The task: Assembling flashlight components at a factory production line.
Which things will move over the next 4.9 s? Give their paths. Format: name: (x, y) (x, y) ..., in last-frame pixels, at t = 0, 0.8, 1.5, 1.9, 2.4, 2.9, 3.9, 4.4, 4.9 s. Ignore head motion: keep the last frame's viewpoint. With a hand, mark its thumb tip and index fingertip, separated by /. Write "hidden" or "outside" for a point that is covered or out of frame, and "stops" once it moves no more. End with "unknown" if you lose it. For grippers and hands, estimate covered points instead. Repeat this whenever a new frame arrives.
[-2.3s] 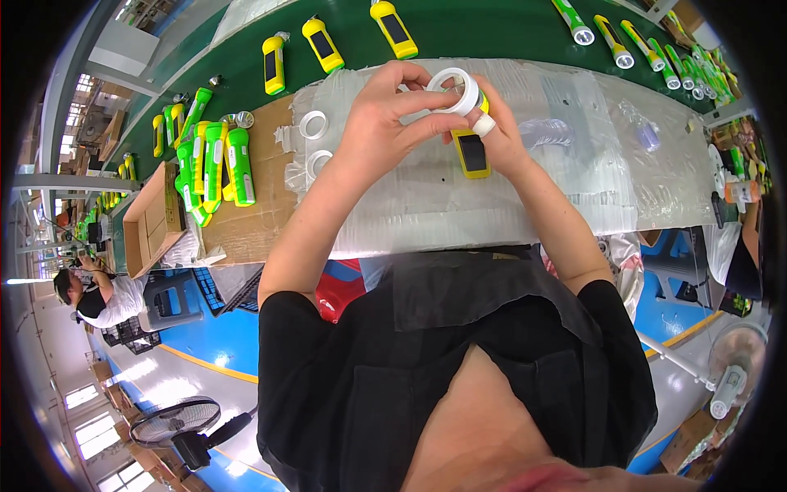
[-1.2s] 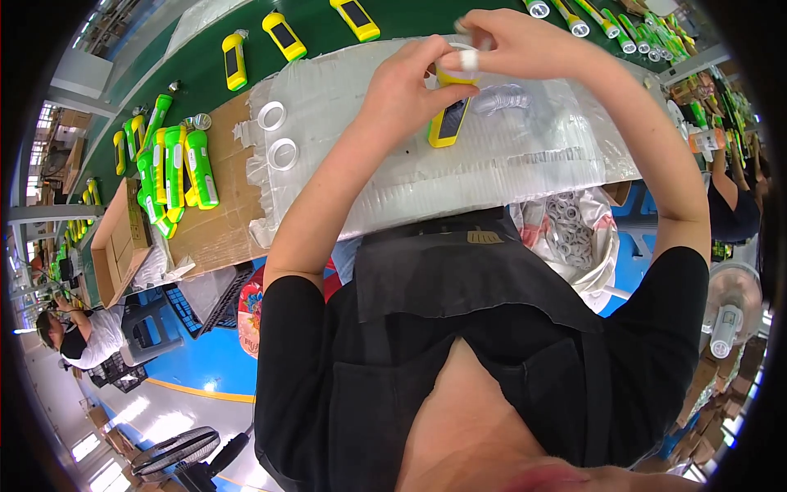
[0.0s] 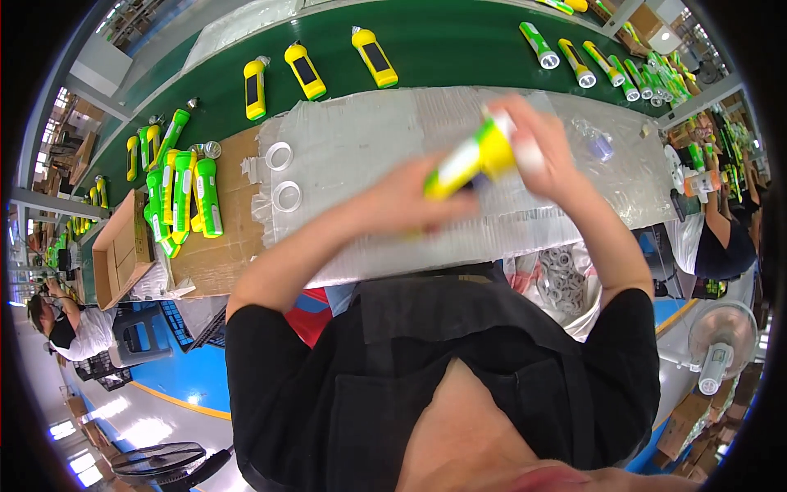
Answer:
yellow and green solar flashlight: (467, 162) (515, 48) stops
yellow and green solar flashlight: (375, 58) (438, 80) (459, 234) (485, 233) (514, 222) (445, 225) (420, 158) (430, 164) (445, 171)
white plastic lens ring: (507, 128) (535, 60) stops
white plastic lens ring: (279, 156) (279, 156) (279, 156) (279, 156) (279, 156) (279, 156) (366, 110) (412, 120) (456, 131)
left hand: (468, 183)/(468, 154) (441, 118)/(446, 92) (416, 133)/(447, 152) (473, 159)/(496, 160) (476, 164)/(473, 136) (422, 185)/(444, 163) (368, 129)/(356, 99) (415, 154)/(415, 124) (465, 156)/(450, 122)
right hand: (499, 110)/(483, 95) (454, 57)/(453, 68) (449, 195)/(432, 177) (486, 177)/(468, 165) (518, 171)/(498, 158) (438, 185)/(420, 174) (410, 124)/(398, 109) (425, 124)/(416, 91) (468, 143)/(454, 113)

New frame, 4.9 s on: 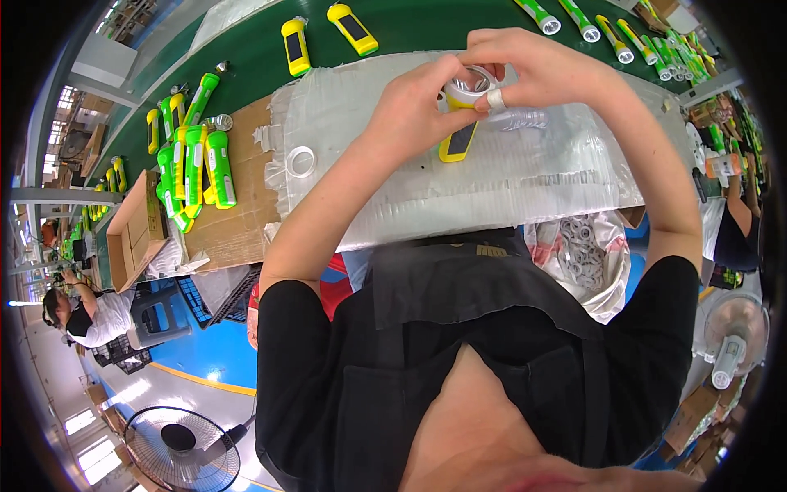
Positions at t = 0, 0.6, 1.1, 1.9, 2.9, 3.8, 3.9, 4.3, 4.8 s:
yellow and green solar flashlight: (461, 125) (462, 130) (463, 106) (509, 6) (537, 16) stops
yellow and green solar flashlight: (353, 30) (353, 30) (353, 30) (364, 28) (473, 183) (531, 184) (523, 182) (480, 187) (450, 123)
white plastic lens ring: (471, 86) (473, 80) (501, 76) (530, 22) (545, 26) stops
white plastic lens ring: (300, 161) (300, 161) (300, 161) (300, 161) (300, 161) (300, 161) (300, 161) (300, 161) (335, 135)
left hand: (482, 115)/(465, 80) (483, 110)/(466, 78) (476, 152)/(464, 57) (394, 42)/(383, 33) (449, 102)/(455, 82) (496, 121)/(494, 91) (496, 128)/(503, 98) (451, 146)/(473, 124) (358, 130)/(334, 95)
right hand: (485, 101)/(469, 71) (478, 84)/(488, 65) (486, 94)/(498, 65) (513, 17)/(524, 12) (462, 144)/(437, 150) (538, 134)/(512, 125) (526, 132)/(501, 124) (467, 141)/(446, 142) (441, 88)/(421, 73)

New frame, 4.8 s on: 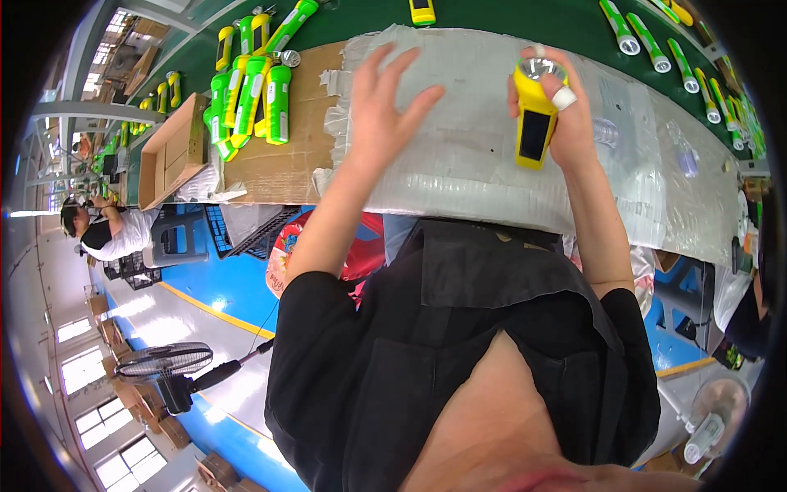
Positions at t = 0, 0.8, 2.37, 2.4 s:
yellow and green solar flashlight: (536, 117) (532, 121) (550, 129) (549, 128)
white plastic lens ring: (414, 95) (532, 67) (573, 83) (574, 80)
left hand: (437, 96)/(421, 55) (527, 101)/(527, 74) (568, 115)/(559, 81) (565, 111)/(556, 78)
right hand: (535, 80)/(517, 58) (531, 87)/(515, 57) (557, 87)/(578, 56) (556, 84)/(571, 47)

